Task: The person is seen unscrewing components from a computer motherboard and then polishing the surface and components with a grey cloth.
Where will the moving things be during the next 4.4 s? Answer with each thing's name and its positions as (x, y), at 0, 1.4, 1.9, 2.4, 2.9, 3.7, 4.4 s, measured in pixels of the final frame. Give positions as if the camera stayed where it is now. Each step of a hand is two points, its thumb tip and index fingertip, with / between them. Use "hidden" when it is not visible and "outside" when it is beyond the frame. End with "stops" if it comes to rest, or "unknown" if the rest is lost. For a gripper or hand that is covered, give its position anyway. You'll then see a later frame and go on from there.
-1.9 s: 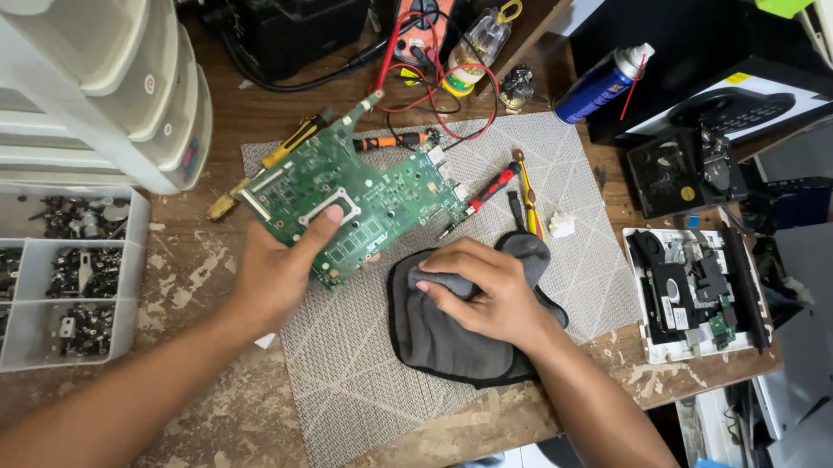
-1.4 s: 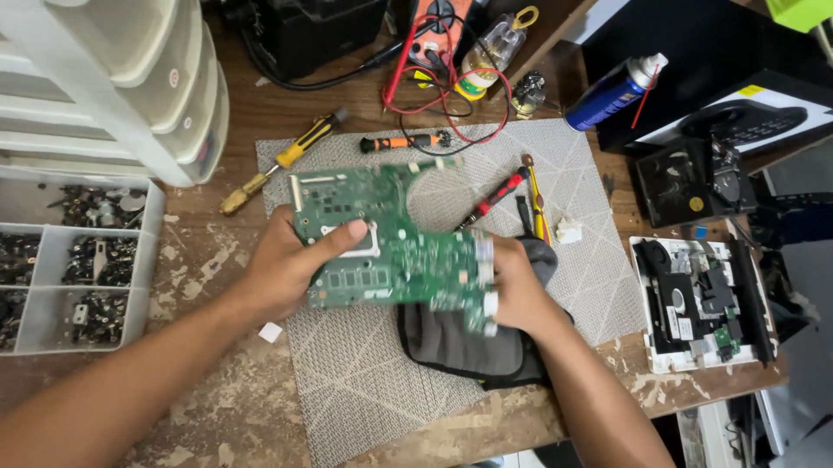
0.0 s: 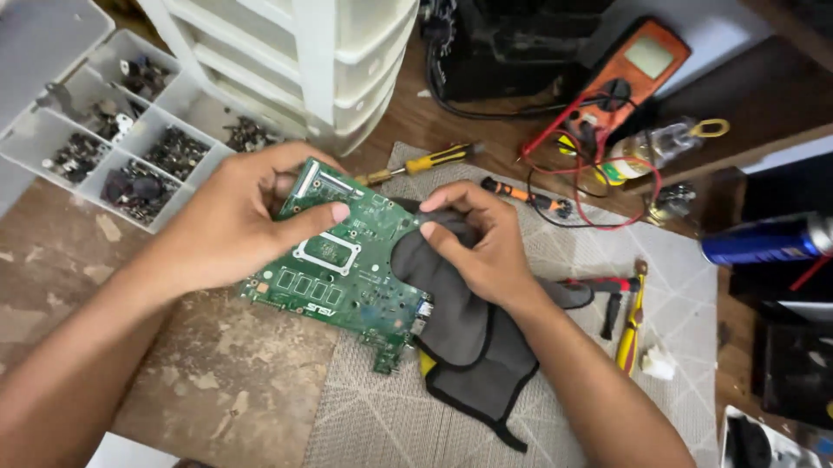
green computer motherboard: (351, 263) (352, 250) (377, 263) (377, 266) (376, 269) (371, 269) (364, 274)
grey cloth with black trim: (471, 325) (473, 326) (480, 336) (480, 346) (485, 349) (484, 351) (473, 357)
left hand: (343, 219)/(350, 187) (307, 187)/(308, 169) (337, 214)/(336, 194) (343, 210)/(338, 192) (340, 211)/(339, 193) stops
right hand: (427, 223)/(429, 212) (426, 240)/(432, 226) (420, 245)/(444, 219) (398, 262)/(426, 232) (415, 286)/(441, 266) (430, 293)/(451, 282) (412, 245)/(448, 208)

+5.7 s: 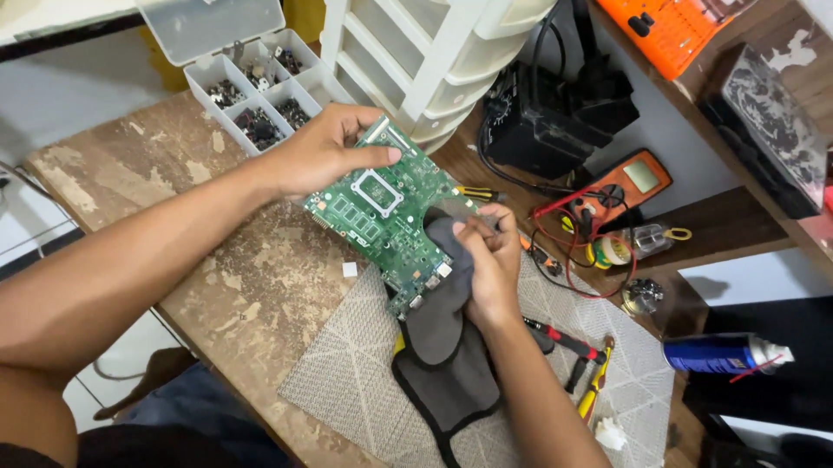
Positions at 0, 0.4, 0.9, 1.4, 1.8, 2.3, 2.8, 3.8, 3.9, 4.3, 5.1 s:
green computer motherboard: (391, 217) (392, 218) (393, 217) (409, 160) (434, 160) (443, 205) (438, 205) (441, 217) (442, 217) (442, 220) (445, 211)
grey cloth with black trim: (442, 341) (443, 343) (443, 340) (441, 327) (436, 324) (447, 330) (445, 330) stops
left hand: (397, 154)/(409, 149) (401, 152)/(411, 152) (404, 163)/(422, 151) (374, 108)/(377, 99) (392, 136)/(389, 119) (405, 186)/(407, 169) (405, 191)/(408, 174) (418, 210)/(433, 188) (418, 209)/(437, 190) (409, 203)/(435, 186) (422, 200)/(438, 185)
right hand: (460, 226)/(484, 214) (439, 243)/(439, 231) (442, 232)/(451, 225) (468, 235)/(464, 210) (415, 256)/(430, 246) (443, 226)/(447, 220) (442, 226)/(444, 219) (444, 227)/(452, 224) (434, 229)/(439, 226) (417, 245)/(418, 240) (441, 228)/(444, 224)

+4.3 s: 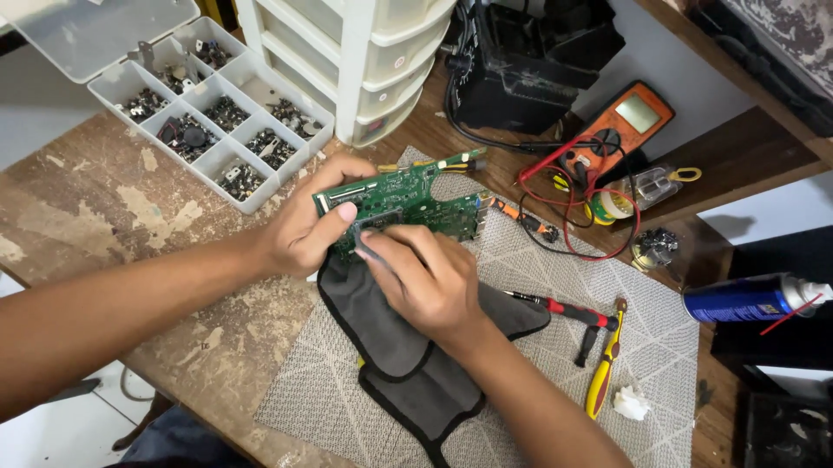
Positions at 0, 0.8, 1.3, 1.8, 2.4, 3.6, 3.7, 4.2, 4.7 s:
green computer motherboard: (397, 209) (400, 197) (400, 200) (395, 193) (385, 185) (388, 207) (387, 207) (391, 199) (391, 198)
grey cloth with black trim: (410, 343) (413, 335) (412, 340) (406, 340) (406, 337) (407, 330) stops
left hand: (352, 197)/(383, 170) (369, 190)/(387, 169) (368, 183)/(386, 165) (354, 156)/(374, 164) (335, 141)/(355, 149) (357, 223)/(379, 183) (360, 222)/(380, 185) (357, 181)/(378, 174) (356, 157)/(360, 180)
right hand: (367, 245)/(367, 238) (399, 218)/(400, 213) (374, 239)/(366, 231) (378, 233)/(369, 214) (390, 235)/(384, 196) (394, 224)/(393, 217) (393, 225)/(394, 219) (415, 212)/(416, 202) (413, 215)/(422, 212)

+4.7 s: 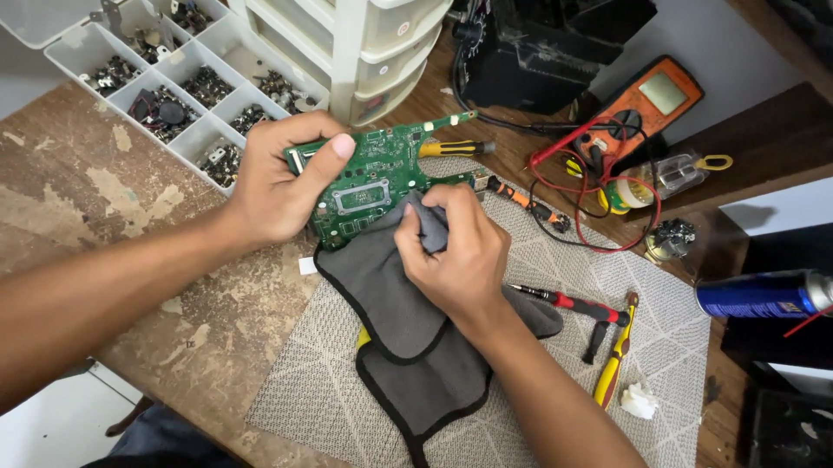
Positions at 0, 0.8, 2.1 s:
left hand: (352, 140)/(357, 166) (355, 151)/(359, 168) (336, 162)/(362, 169)

